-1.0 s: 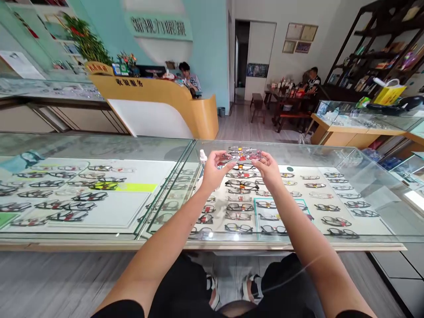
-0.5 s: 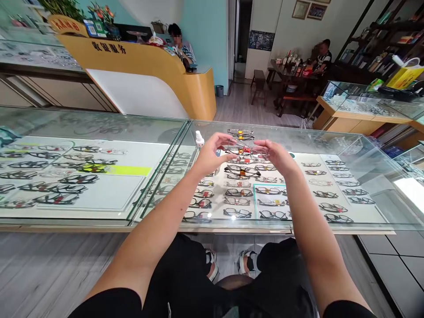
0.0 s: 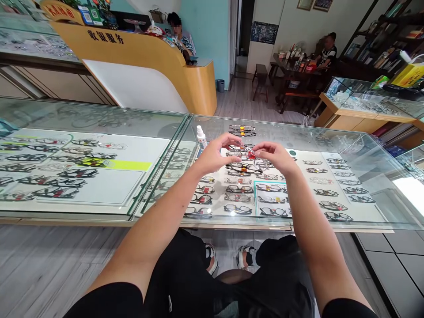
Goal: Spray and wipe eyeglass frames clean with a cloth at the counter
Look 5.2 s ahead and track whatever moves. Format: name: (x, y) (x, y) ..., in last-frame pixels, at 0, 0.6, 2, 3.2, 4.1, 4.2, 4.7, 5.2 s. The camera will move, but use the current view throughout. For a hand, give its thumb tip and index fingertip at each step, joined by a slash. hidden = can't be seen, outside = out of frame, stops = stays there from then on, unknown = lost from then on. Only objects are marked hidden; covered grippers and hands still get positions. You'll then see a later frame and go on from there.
clear eyeglasses with red tag: (246, 153) (244, 152) (233, 130) (239, 138) (241, 141) stops
black round eyeglasses with orange tag: (242, 133) (242, 133) (242, 133) (242, 133) (239, 133) (239, 133) (240, 126) (239, 141)
left hand: (242, 160)/(241, 143) (242, 159)/(242, 139) (237, 148)/(228, 131) (227, 138)/(219, 130) (223, 136)/(221, 142) (224, 137)/(221, 145) (223, 140)/(223, 142) unknown
right hand: (254, 153)/(252, 152) (252, 154)/(252, 155) (234, 127)/(237, 130) (248, 133)/(244, 136) (245, 133)/(244, 132) (245, 133)/(243, 132) (249, 125)/(248, 124) (244, 147)/(241, 145)

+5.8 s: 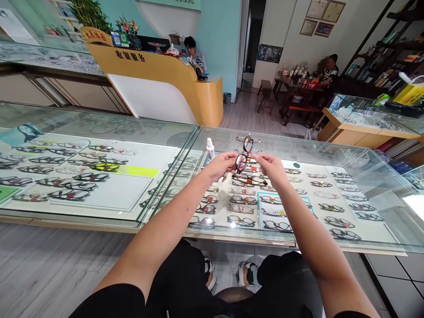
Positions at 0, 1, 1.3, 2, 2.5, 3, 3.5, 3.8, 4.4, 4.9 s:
black round eyeglasses with orange tag: (244, 154) (250, 158) (251, 157) (260, 161) (252, 162) (253, 161) (269, 148) (275, 145) (273, 148) (266, 151)
small white spray bottle: (211, 149) (211, 149) (211, 149) (211, 149) (211, 149) (211, 149) (211, 149) (211, 149) (211, 149) (209, 140)
left hand: (246, 158)/(243, 162) (249, 162)/(244, 165) (248, 162)/(244, 163) (233, 149)/(228, 145) (250, 163)/(249, 162) (248, 159)/(244, 160) (241, 153)/(236, 155) (238, 153)/(237, 149) (218, 150)/(211, 143) (214, 133)/(212, 134)
right hand: (255, 155)/(254, 160) (252, 159)/(253, 165) (253, 159)/(254, 164) (263, 160)/(264, 163) (256, 164)/(258, 166) (255, 161)/(256, 163) (268, 150)/(267, 152) (275, 147)/(275, 149) (276, 150)/(276, 152) (266, 153)/(271, 156)

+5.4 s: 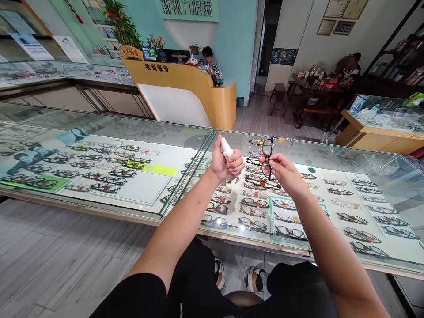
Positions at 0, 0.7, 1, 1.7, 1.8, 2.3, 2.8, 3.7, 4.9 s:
black round eyeglasses with orange tag: (267, 158) (259, 165) (269, 157) (273, 155) (275, 154) (277, 153) (276, 153) (279, 152) (276, 155)
small white spray bottle: (227, 151) (246, 164) (251, 167) (239, 148) (231, 143) (221, 148) (221, 148) (227, 148) (227, 148)
cream cleaning cloth: (232, 178) (232, 178) (232, 178) (232, 178) (232, 178) (232, 178) (232, 178) (240, 168) (242, 169)
left hand: (217, 132)/(227, 159) (252, 153)/(248, 171) (257, 158)/(248, 176) (246, 148)/(242, 153) (237, 146)/(235, 147) (225, 150)/(223, 150) (226, 148)/(220, 140) (239, 155)/(237, 159) (233, 144)/(228, 151)
right hand: (269, 160)/(271, 163) (262, 167)/(261, 170) (271, 158)/(271, 161) (275, 155)/(276, 159) (277, 154)/(278, 159) (279, 153)/(280, 157) (279, 154)/(281, 158) (282, 152)/(283, 155) (279, 155)/(280, 158)

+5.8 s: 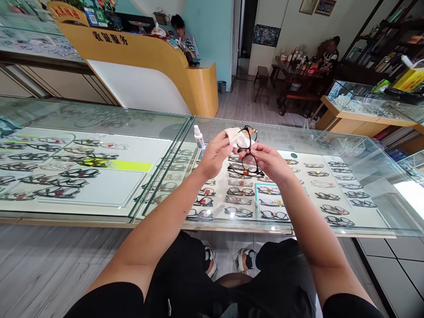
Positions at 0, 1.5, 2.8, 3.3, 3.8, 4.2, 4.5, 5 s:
cream cleaning cloth: (237, 139) (237, 144) (243, 140) (246, 142) (256, 143) (254, 144) stops
left hand: (235, 145)/(236, 156) (232, 136)/(226, 140) (239, 145)/(238, 143) (241, 147)/(240, 146) (253, 150)/(246, 147) (244, 137)/(243, 146) (250, 151)/(246, 141) (245, 142)/(243, 143)
right hand: (250, 149)/(251, 154) (243, 154)/(246, 159) (243, 157)/(245, 160) (245, 157)/(244, 160) (250, 156)/(244, 158) (249, 158)/(244, 160) (251, 153)/(249, 156) (252, 152)/(248, 156)

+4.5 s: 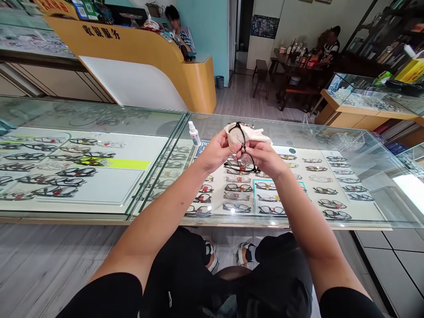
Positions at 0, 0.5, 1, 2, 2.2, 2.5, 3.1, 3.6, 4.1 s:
black round eyeglasses with orange tag: (242, 148) (244, 149) (241, 149) (238, 152) (243, 148) (238, 152) (238, 151) (239, 150) (250, 141)
cream cleaning cloth: (246, 136) (245, 138) (245, 139) (241, 141) (243, 137) (241, 141) (240, 141) (242, 141) (228, 129)
left hand: (244, 146)/(240, 136) (239, 137)/(237, 138) (237, 131)/(235, 141) (236, 131)/(234, 141) (239, 132)/(237, 138) (239, 137)/(234, 142) (240, 139)/(235, 142) (241, 140)/(236, 142) (229, 128)/(230, 131)
right hand: (245, 148)/(243, 152) (246, 148)/(243, 151) (242, 151)/(239, 154) (240, 154)/(235, 159) (245, 148)/(241, 152) (239, 154)/(234, 159) (240, 154)/(236, 157) (240, 152)/(236, 156) (254, 139)/(254, 145)

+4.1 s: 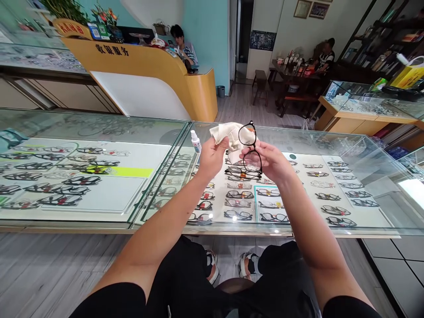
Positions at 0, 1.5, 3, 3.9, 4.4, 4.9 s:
cream cleaning cloth: (229, 138) (248, 187) (248, 174) (249, 174) (247, 179) hidden
left hand: (230, 137)/(231, 139) (254, 158)/(249, 160) (254, 160)/(253, 153) (251, 156)/(249, 159) (250, 156)/(247, 160) unknown
right hand: (254, 147)/(254, 152) (255, 148)/(254, 151) (252, 147)/(249, 149) stops

